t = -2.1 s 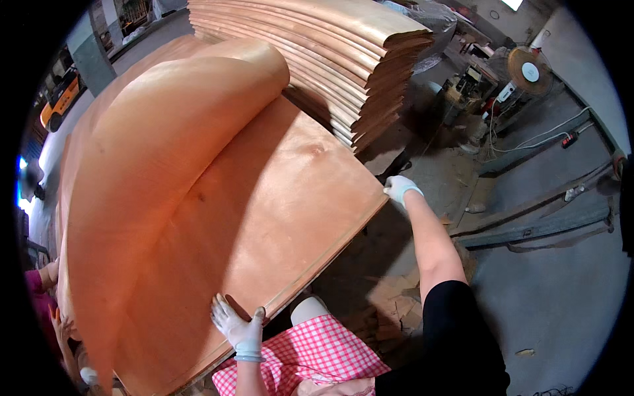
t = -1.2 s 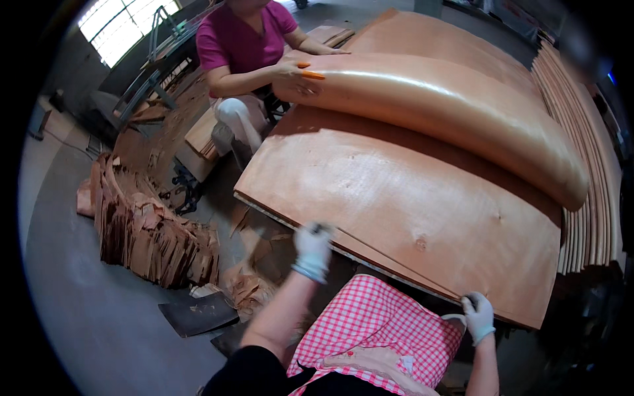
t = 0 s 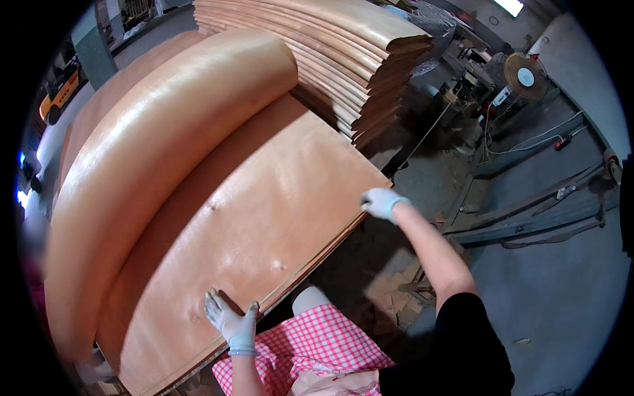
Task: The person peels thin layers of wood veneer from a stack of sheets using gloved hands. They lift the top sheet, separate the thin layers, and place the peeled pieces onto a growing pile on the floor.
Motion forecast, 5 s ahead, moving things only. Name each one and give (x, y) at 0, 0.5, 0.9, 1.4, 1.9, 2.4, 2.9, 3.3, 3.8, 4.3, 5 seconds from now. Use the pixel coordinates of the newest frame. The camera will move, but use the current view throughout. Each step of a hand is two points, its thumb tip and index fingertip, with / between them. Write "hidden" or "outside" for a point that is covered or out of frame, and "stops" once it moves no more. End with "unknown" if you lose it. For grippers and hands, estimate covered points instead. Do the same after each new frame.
thin tan veneer tape strip: (309, 261) (413, 163) (312, 295) (207, 357) (253, 311) (317, 256) (413, 156) (316, 297) (206, 353) (247, 313) (323, 248)
left hand: (254, 307)/(211, 291) (259, 312)/(237, 303) (268, 337)/(262, 331) (146, 390)/(146, 391) (176, 349)/(155, 346) (250, 314)/(207, 297) (254, 315)/(230, 307) (275, 337)/(268, 330) (145, 389)/(145, 390) (171, 349)/(151, 351) (251, 311)/(208, 295)
right hand: (363, 210)/(363, 205) (381, 193)/(386, 190) (270, 343)/(267, 333) (323, 248)/(328, 241) (306, 261)/(315, 250) (373, 199)/(373, 196) (379, 190)/(382, 187) (272, 344)/(270, 334) (333, 241)/(338, 235) (314, 252)/(323, 240) (389, 186)/(389, 182)

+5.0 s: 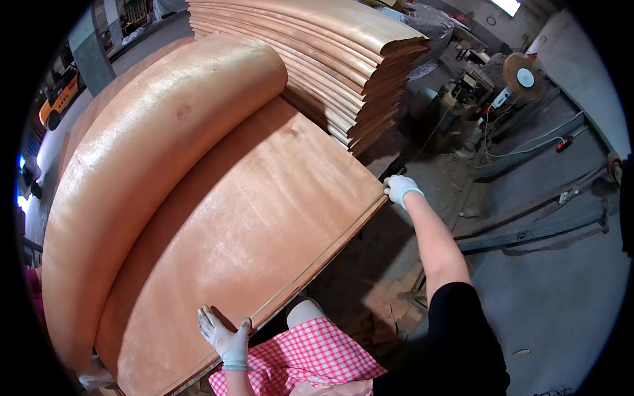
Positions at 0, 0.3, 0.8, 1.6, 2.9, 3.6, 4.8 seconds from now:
thin tan veneer tape strip: (317, 260) (412, 165) (305, 319) (217, 348) (361, 238) (204, 364) (316, 265)
left hand: (246, 324)/(202, 308) (239, 323)/(207, 311) (260, 356)/(257, 353) (140, 389)/(134, 395) (285, 325)/(274, 319) outside (255, 316)/(214, 298)
right hand: (385, 195)/(385, 190) (383, 191)/(387, 190) (263, 362)/(259, 352) (310, 268)/(321, 254) (318, 288)/(317, 283) (319, 258)/(324, 249) (386, 194)/(390, 190)

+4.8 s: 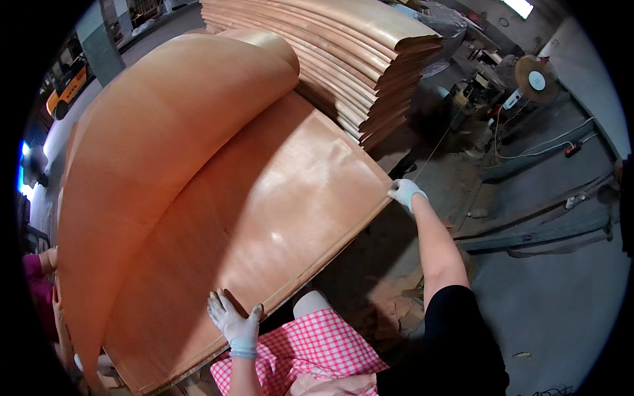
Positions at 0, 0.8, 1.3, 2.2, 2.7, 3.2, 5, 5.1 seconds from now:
thin tan veneer tape strip: (322, 257) (224, 340) (211, 342) (320, 259) (352, 251) (202, 358) (333, 284) (327, 294)
left hand: (259, 307)/(219, 287) (196, 355)/(195, 356) (145, 384)/(145, 384) unknown
right hand: (394, 190)/(398, 186) (268, 319)/(269, 312) (327, 248)/(336, 236) (388, 192)/(391, 189) (307, 295)/(311, 292) (304, 274)/(306, 269) (280, 339)/(281, 332) (275, 345)/(275, 337)

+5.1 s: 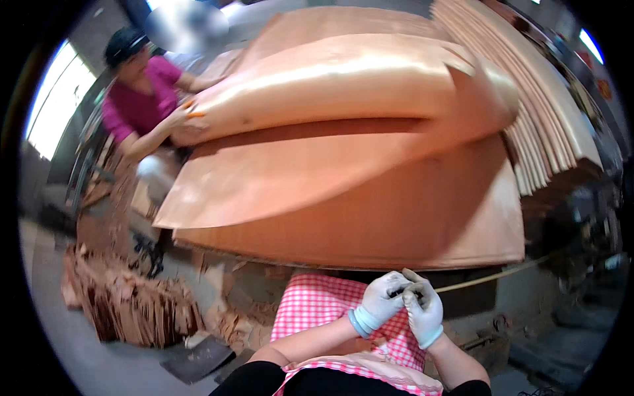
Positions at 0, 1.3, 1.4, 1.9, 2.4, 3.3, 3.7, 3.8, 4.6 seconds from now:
thin tan veneer tape strip: (475, 282) (420, 259) (425, 258) (455, 263) (484, 278) (293, 258) (290, 256) (287, 259) (389, 258)
left hand: (407, 295)/(410, 287) (396, 256)/(383, 222) (394, 257)/(378, 221) (387, 258)/(376, 222) (414, 292)/(417, 283) (196, 233)/(195, 236) (194, 233)/(187, 237) (191, 234)/(180, 238) (317, 244)/(289, 216)
right hand: (405, 295)/(406, 289) (438, 259)/(445, 258) (450, 258)/(452, 257) (521, 262)/(522, 263) (411, 293)/(411, 288) (461, 258)/(467, 259) (442, 261)/(446, 262) (442, 261)/(446, 260) (434, 258)/(443, 256)

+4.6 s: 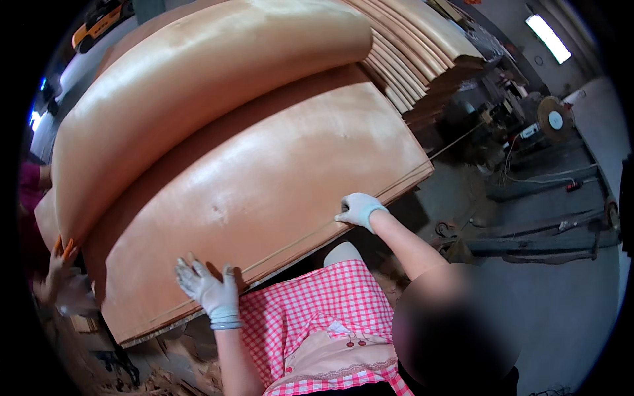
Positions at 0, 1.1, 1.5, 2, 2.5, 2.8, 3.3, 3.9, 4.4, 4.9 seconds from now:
thin tan veneer tape strip: (292, 245) (473, 151) (409, 215) (224, 291) (220, 283) (287, 249) (360, 210) (429, 177) (381, 249) (219, 295)
left hand: (220, 270)/(180, 260) (216, 274)/(184, 262) (336, 279)/(327, 264) (155, 321)/(153, 322) (125, 327)/(123, 328) (223, 265)/(187, 256) (290, 247)/(251, 220) (324, 247)/(311, 238) (317, 287)/(312, 279) (136, 323)/(137, 325)
right hand: (337, 218)/(346, 210) (436, 171)/(440, 172) (343, 276)/(344, 270) (337, 232)/(337, 228) (344, 216)/(357, 206) (337, 223)/(348, 214) (413, 178)/(412, 175) (386, 203)/(388, 201) (311, 296)/(309, 283) (355, 216)/(358, 214)

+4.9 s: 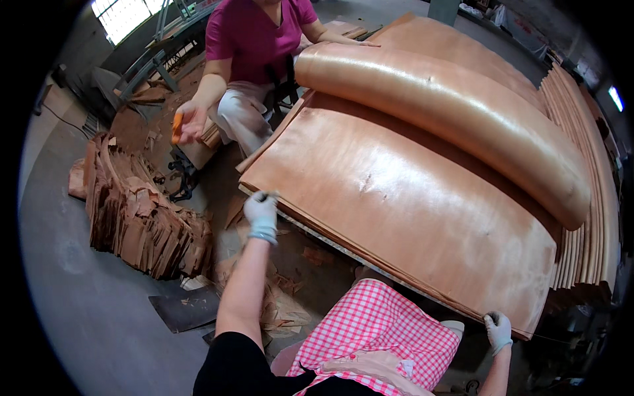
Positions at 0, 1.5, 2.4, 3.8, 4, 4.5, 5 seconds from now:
thin tan veneer tape strip: (376, 265) (365, 255) (467, 302) (396, 283) (371, 281) (370, 280) (376, 292)
left hand: (277, 194)/(276, 196) (256, 181)/(239, 177) (431, 286)/(434, 246) (299, 219)/(296, 218) (247, 205)/(244, 207) (248, 215)/(248, 217) (245, 219)/(247, 221)
right hand: (485, 318)/(486, 318) (478, 309)/(482, 310) (488, 316)/(488, 316) (476, 327)/(477, 324) (489, 333)/(491, 332) (494, 330)/(496, 329) (490, 339)/(491, 339)

